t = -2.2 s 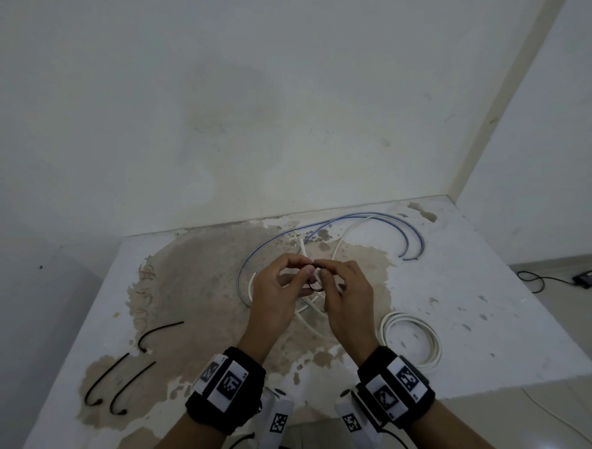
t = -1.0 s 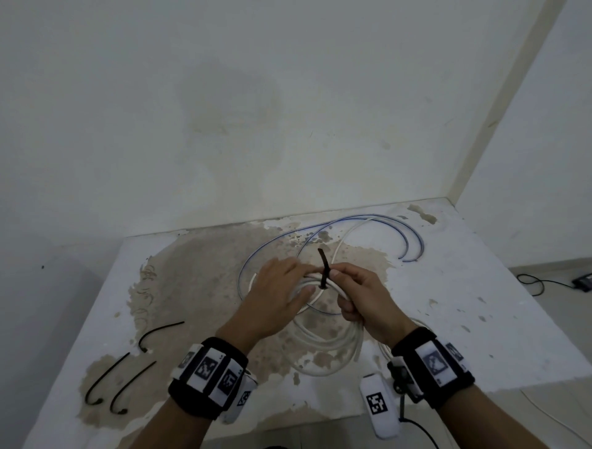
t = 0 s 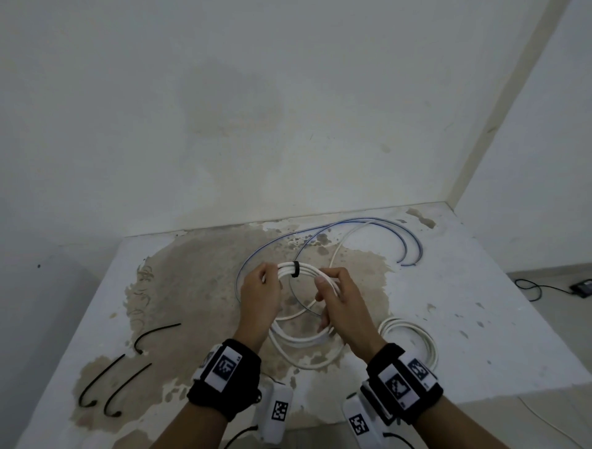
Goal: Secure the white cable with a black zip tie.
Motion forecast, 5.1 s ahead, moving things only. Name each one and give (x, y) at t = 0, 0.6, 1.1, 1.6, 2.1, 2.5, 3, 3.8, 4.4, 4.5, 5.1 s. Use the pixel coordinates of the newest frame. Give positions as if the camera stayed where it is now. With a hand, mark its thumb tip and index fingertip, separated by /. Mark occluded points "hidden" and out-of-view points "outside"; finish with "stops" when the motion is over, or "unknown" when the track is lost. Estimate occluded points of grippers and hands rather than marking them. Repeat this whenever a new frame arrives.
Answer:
coiled white cable: (303, 304) (313, 301) (311, 284) (308, 285) (297, 288) (305, 302) (312, 308) (309, 301) (309, 305) stops
black zip tie: (296, 269) (313, 270) (327, 263) (334, 267) (327, 277) (329, 275) (329, 278) (306, 258) (305, 267) stops
left hand: (272, 265)/(282, 279) (281, 268)/(284, 276) (275, 262)/(285, 264) (270, 258)/(277, 252) (257, 266)/(268, 265) (279, 259)/(293, 254) (307, 264)/(301, 266) (308, 264)/(312, 252) (303, 262)/(308, 260) (303, 262)/(309, 260) (311, 273)/(312, 267)
right hand: (321, 276)/(318, 277) (337, 269)/(326, 267) (332, 262)/(337, 259) (340, 266)/(333, 257) (324, 280)/(320, 269) (329, 274)/(314, 263) (335, 261)/(317, 262) (333, 254)/(311, 253) (314, 282)/(307, 269) (313, 278)/(307, 264) (320, 279)/(314, 259)

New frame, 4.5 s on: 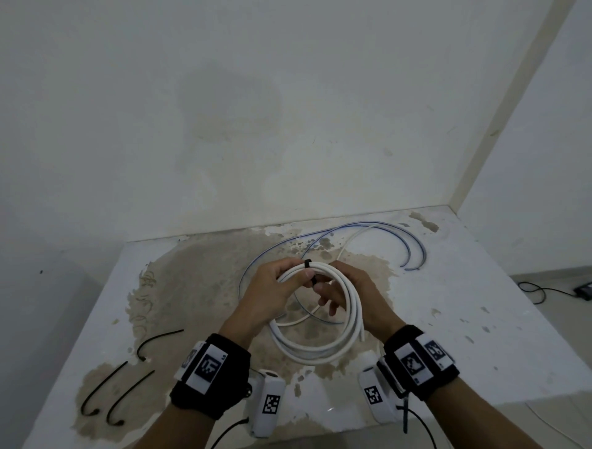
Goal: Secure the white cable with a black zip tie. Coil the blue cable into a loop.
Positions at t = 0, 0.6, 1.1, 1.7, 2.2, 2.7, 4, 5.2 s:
coiled white cable: (316, 311) (316, 313) (322, 316) (327, 318) (337, 311) (344, 309) (333, 371) (334, 372)
black zip tie: (310, 270) (312, 273) (317, 272) (323, 273) (328, 264) (319, 279) (335, 359) (335, 362)
left hand: (308, 269)/(314, 266) (316, 280)/(317, 273) (326, 279)/(323, 274) (332, 284)/(326, 284) (335, 272)/(332, 245) (324, 279)/(320, 281) (312, 344)/(311, 345) (309, 264)/(298, 261)
right hand: (318, 285)/(312, 270) (325, 286)/(319, 265) (326, 282)/(320, 278) (329, 284)/(327, 289) (343, 274)/(333, 280) (334, 288)/(328, 288) (349, 347)/(349, 345) (346, 289)/(344, 293)

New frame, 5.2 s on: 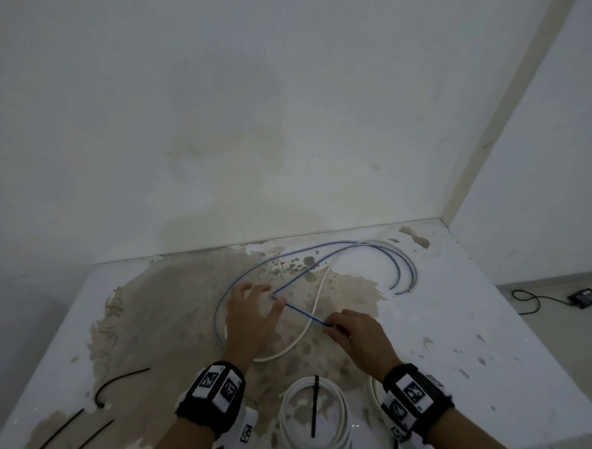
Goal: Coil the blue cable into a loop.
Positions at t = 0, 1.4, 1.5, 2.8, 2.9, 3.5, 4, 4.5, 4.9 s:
blue cable: (319, 261) (281, 308) (291, 296) (263, 281) (264, 282) (264, 281) (293, 312) (305, 343) (299, 326)
left hand: (285, 299)/(274, 293) (268, 237)/(291, 241) (297, 251)/(319, 264) (224, 248)/(247, 251) (224, 248)/(239, 258) (223, 235)/(231, 249) (276, 286)/(287, 307) (288, 294)/(292, 323) (280, 284)/(308, 293)
right hand: (325, 328)/(325, 329) (326, 336)/(320, 332) (316, 322)/(311, 314) (334, 348)/(320, 354) (333, 361)/(315, 363) (324, 367)/(319, 360) (300, 330)/(302, 341) (343, 287)/(357, 325) (318, 308)/(304, 296)

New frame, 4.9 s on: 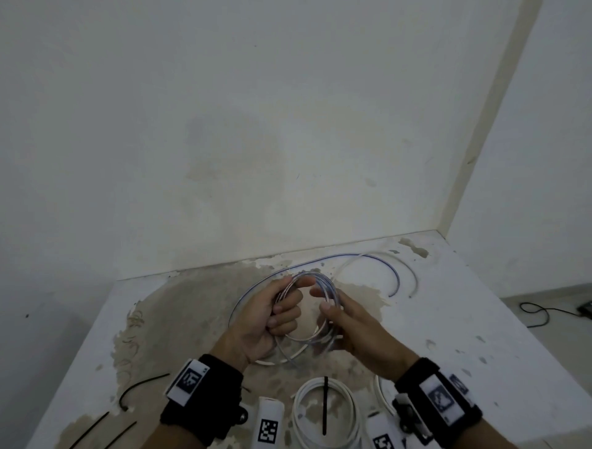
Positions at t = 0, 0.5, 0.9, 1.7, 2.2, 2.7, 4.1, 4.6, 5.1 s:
blue cable: (308, 308) (316, 302) (314, 308) (322, 314) (323, 328) (321, 329) (326, 337) (318, 348) (269, 392)
left hand: (291, 278)/(315, 284) (288, 281)/(302, 279) (294, 282)/(304, 269) (300, 282)/(323, 286) (305, 297)/(316, 293) (291, 291)/(304, 290) (301, 297)/(317, 294) (305, 309)/(315, 313) (261, 343)/(270, 351)
right hand: (324, 296)/(312, 289) (332, 292)/(333, 273) (330, 294)/(329, 274) (338, 287)/(332, 272) (344, 298)/(344, 300) (344, 288)/(323, 286) (344, 299)/(331, 300) (323, 313)/(312, 304) (272, 340)/(265, 360)

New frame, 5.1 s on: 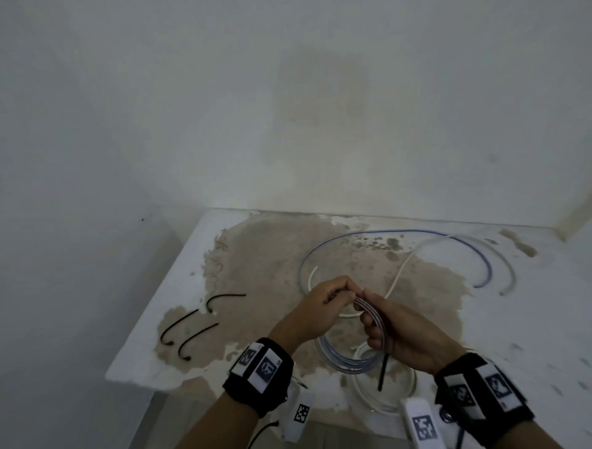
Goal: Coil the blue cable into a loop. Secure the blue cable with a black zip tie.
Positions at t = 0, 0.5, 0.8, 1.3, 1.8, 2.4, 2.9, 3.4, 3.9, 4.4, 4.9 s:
blue cable: (352, 336) (293, 327) (282, 321) (308, 307) (341, 289) (376, 285) (396, 275) (395, 288) (393, 302) (393, 315) (399, 316)
black zip tie: (220, 295) (220, 295) (220, 295) (225, 295) (322, 297) (378, 264) (407, 283) (408, 269) (404, 277) (410, 279) (409, 267)
left hand: (351, 291)/(359, 301) (298, 289)/(298, 293) (292, 285)/(295, 287) (212, 300)/(210, 299) (315, 295)/(312, 300) (361, 278)/(369, 289) (396, 277)/(399, 286) (399, 271)/(403, 281) (389, 274)/(398, 289) (402, 289)/(408, 291) (394, 272)/(409, 278)
right hand: (363, 292)/(352, 308) (301, 294)/(291, 315) (295, 291)/(284, 311) (324, 287)/(309, 304) (348, 275)/(334, 294) (385, 275)/(370, 297) (398, 281)/(384, 299) (409, 276)/(404, 262) (413, 283)/(403, 272) (416, 284)/(407, 269) (424, 276)/(416, 258)

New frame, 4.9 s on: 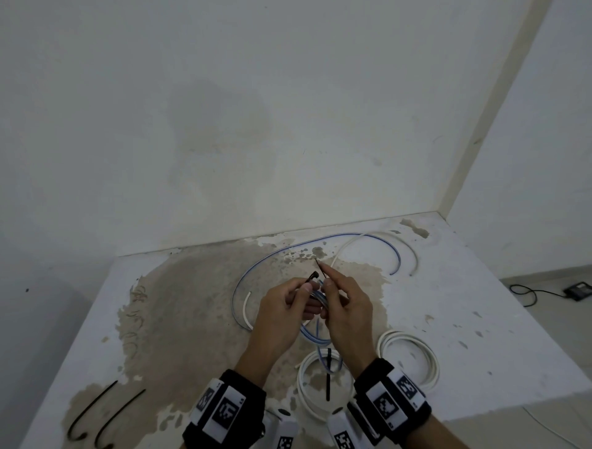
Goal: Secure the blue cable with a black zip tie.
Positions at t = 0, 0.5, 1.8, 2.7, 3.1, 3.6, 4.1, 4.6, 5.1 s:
blue cable: (318, 324) (317, 322) (290, 297) (289, 288) (299, 290) (311, 305) (315, 303) (309, 309) (307, 316)
black zip tie: (319, 275) (314, 276) (276, 245) (281, 241) (283, 244) (318, 265) (321, 259) (330, 270) (331, 277)
left hand: (306, 283)/(320, 286) (310, 287)/(311, 288) (271, 250)/(271, 251) (269, 248)/(275, 248) (272, 253)/(278, 252) (303, 274)/(310, 274) (311, 263)/(319, 272) (315, 271)/(327, 261) (299, 281)/(308, 272)
right hand: (332, 280)/(323, 265) (325, 280)/(318, 264) (322, 306)/(315, 295) (295, 294)/(297, 302) (307, 317)/(302, 322) (334, 266)/(305, 261) (323, 263)/(311, 246) (328, 270)/(319, 264) (319, 282)/(314, 281)

